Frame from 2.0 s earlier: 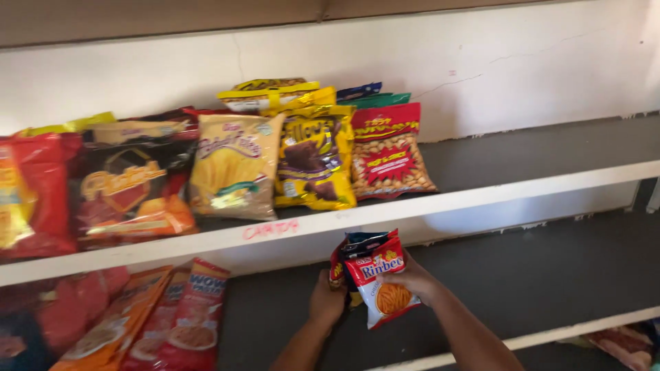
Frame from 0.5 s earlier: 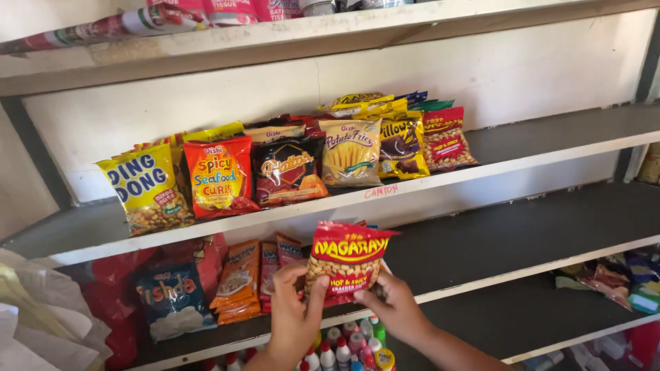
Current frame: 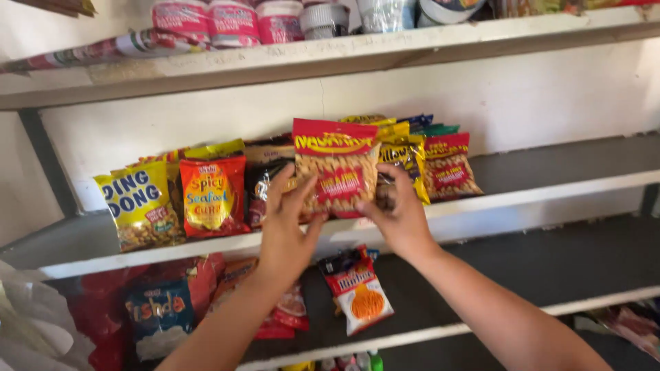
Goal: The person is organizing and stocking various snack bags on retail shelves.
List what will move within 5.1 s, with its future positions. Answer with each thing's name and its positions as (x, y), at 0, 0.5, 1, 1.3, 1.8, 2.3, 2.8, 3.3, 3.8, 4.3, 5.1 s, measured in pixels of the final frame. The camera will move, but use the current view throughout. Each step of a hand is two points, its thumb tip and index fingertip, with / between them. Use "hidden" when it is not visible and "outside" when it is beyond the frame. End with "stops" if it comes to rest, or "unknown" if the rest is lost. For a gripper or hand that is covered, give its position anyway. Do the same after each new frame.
red Nagaraya cracker nuts bag: (335, 170) (335, 100) (358, 108) (364, 110) (353, 117) stops
red and white Rinbee bag: (359, 294) (359, 294) (359, 294) (359, 294) (359, 294) (354, 305) (352, 312) (358, 310) (367, 310) (328, 189) (286, 133)
left hand: (323, 216)/(309, 173) (325, 116)/(311, 103) (332, 113)/(337, 108) (338, 115)/(341, 109) (362, 266)/(366, 252) (346, 325)/(326, 315) (341, 341)/(325, 321) (346, 344)/(333, 318) (346, 342)/(334, 335) (304, 230)/(293, 220) (273, 130)/(271, 127)
right hand: (359, 202)/(374, 173) (362, 113)/(366, 105) (379, 111)/(383, 107) (383, 110)/(382, 99) (376, 248)/(374, 237) (374, 312)/(385, 290) (379, 318)/(378, 298) (379, 319)/(382, 306) (385, 326)/(393, 294) (374, 225)/(379, 213) (305, 129)/(303, 120)

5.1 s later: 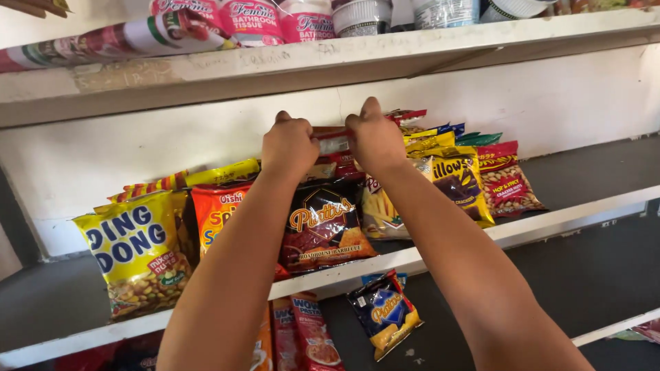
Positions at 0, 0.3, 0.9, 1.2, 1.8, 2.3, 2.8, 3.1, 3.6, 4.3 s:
red and white Rinbee bag: (331, 142) (331, 140) (339, 145) (344, 149) stops
navy and yellow Piattos cheese bag: (385, 313) (385, 313) (385, 313) (385, 313) (392, 309) (381, 313) (395, 329) (398, 327) (417, 340) (458, 324)
left hand: (314, 140)/(310, 137) (307, 137)/(309, 132) (335, 144)/(339, 130) (371, 206)/(380, 187) (392, 358)/(375, 334) (381, 347)/(361, 337) (397, 353)/(358, 323) (401, 358)/(375, 337) outside/(378, 342) outside
right hand: (353, 138)/(349, 127) (353, 138)/(348, 133) (358, 155)/(353, 145) (390, 209)/(391, 199) (418, 330)/(420, 303) (410, 337)/(414, 300) (410, 331)/(406, 319) (414, 322)/(408, 309) (435, 323)/(425, 328) (507, 288)/(475, 275)

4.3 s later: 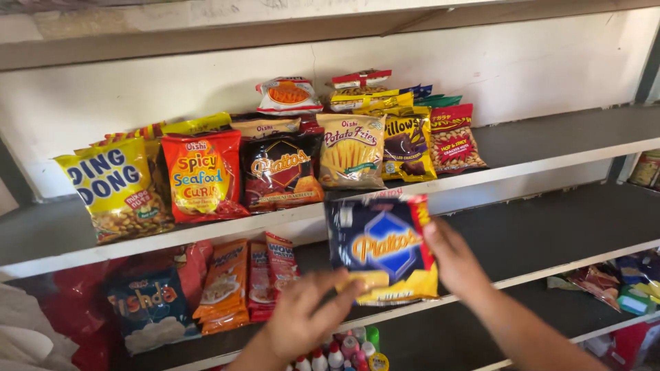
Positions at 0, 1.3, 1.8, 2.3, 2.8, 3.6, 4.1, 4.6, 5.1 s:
navy and yellow Piattos cheese bag: (383, 249) (306, 75) (310, 81) (312, 81) (319, 76) stops
small blue Mr. Chips bag: (358, 234) (358, 234) (358, 234) (358, 234) (358, 234) (358, 234) (365, 251) (356, 249) (354, 246)
left hand: (346, 302)/(359, 286) (286, 80)/(278, 71) (280, 96)/(286, 83) (291, 108)/(295, 95) (308, 136)/(309, 121) (362, 295)/(350, 272) (367, 282)/(350, 252) (359, 283)/(353, 277) (358, 283)/(351, 267)
right hand: (431, 226)/(414, 220) (337, 103)/(328, 83) (335, 101)/(331, 78) (325, 115)/(320, 88) (339, 156)/(326, 131) (372, 280)/(374, 275) (381, 289)/(378, 262) (381, 286)/(380, 259) (381, 283)/(382, 264)

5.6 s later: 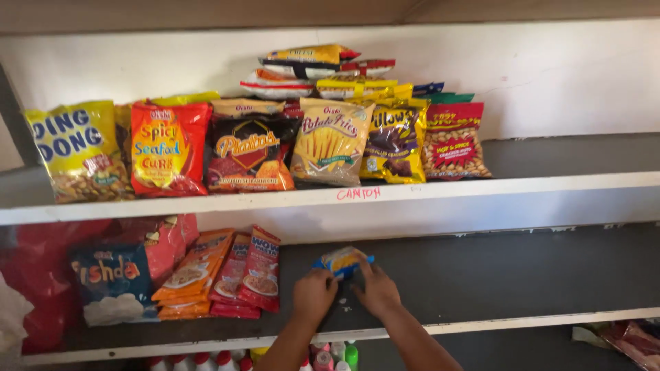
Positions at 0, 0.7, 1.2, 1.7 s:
small blue Mr. Chips bag: (344, 262) (334, 303) (331, 221) (384, 72)
left hand: (336, 278)/(330, 280) (326, 316)/(330, 304) (272, 272)/(301, 250) (317, 113)/(329, 97)
right hand: (353, 287)/(360, 255) (366, 325)/(369, 296) (392, 266)/(397, 258) (437, 111)/(455, 98)

